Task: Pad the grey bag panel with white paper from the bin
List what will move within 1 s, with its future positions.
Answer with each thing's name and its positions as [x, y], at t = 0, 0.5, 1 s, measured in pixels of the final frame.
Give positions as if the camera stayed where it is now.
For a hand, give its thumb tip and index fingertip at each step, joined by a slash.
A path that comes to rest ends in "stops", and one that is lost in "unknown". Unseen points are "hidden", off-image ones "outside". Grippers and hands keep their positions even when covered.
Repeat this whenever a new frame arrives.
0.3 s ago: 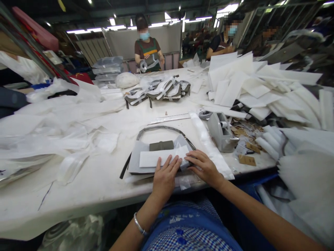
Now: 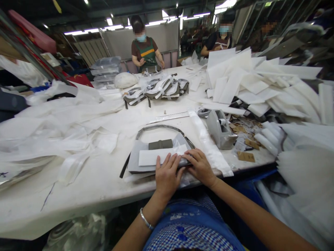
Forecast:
right hand: [187, 163]/[182, 155] [188, 186]/[182, 179] [195, 189]/[187, 189]

